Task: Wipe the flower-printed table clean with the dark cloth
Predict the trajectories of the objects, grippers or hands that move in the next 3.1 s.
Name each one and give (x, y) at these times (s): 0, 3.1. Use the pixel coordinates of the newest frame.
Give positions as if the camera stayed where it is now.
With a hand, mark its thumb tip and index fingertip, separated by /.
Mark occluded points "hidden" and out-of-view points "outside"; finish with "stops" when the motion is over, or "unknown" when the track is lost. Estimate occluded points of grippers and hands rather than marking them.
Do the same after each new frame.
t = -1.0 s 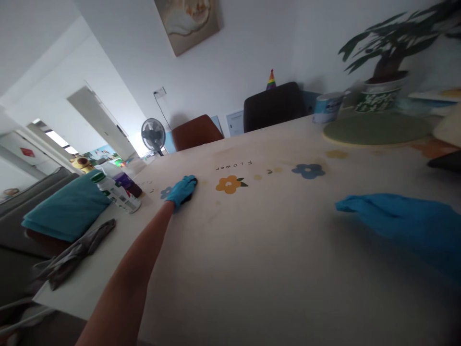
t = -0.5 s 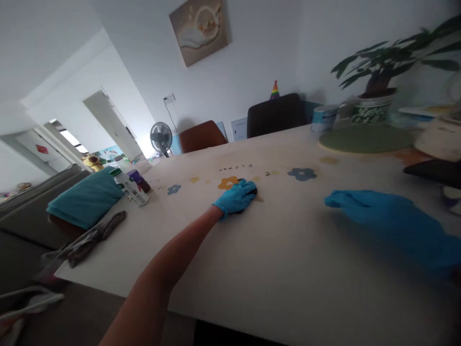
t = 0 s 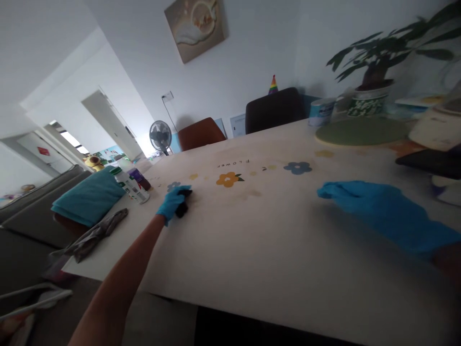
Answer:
dark brown cloth: (182, 206) (241, 179)
left hand: (182, 198)/(189, 188) (249, 168)/(251, 165)

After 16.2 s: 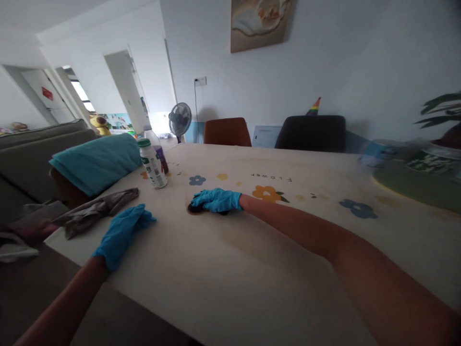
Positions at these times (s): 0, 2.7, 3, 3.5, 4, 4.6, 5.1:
dark brown cloth: (197, 207) (237, 206) (254, 196) (219, 245) (220, 193) (240, 193) (190, 230)
right hand: (205, 207)/(190, 207) (239, 209)/(228, 204) (256, 199)/(247, 192) (224, 250)/(208, 246) (220, 195)/(213, 189) (240, 194)/(234, 189) (191, 235)/(182, 228)

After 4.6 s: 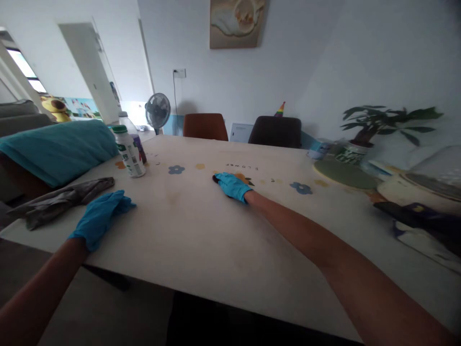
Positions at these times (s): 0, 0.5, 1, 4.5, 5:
dark brown cloth: (217, 180) (170, 212) (173, 174) (220, 206) (253, 191)
right hand: (217, 180)/(211, 177) (172, 217)/(162, 211) (172, 176)/(168, 173) (226, 213)/(213, 206) (252, 188)/(248, 189)

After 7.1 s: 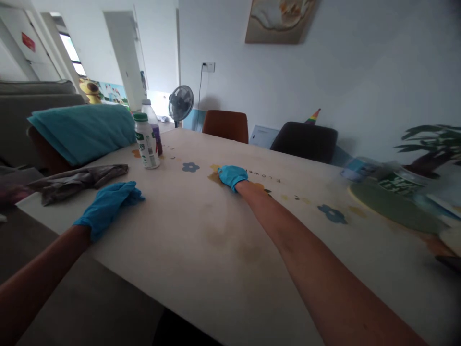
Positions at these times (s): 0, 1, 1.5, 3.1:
dark brown cloth: (222, 179) (264, 215) (194, 270) (118, 217)
left hand: (133, 186)/(135, 188) (132, 186)/(137, 184) (132, 182)/(137, 189) (81, 178)/(87, 174)
right hand: (218, 170)/(220, 173) (260, 208)/(250, 199) (192, 273)/(182, 262) (110, 222)/(113, 212)

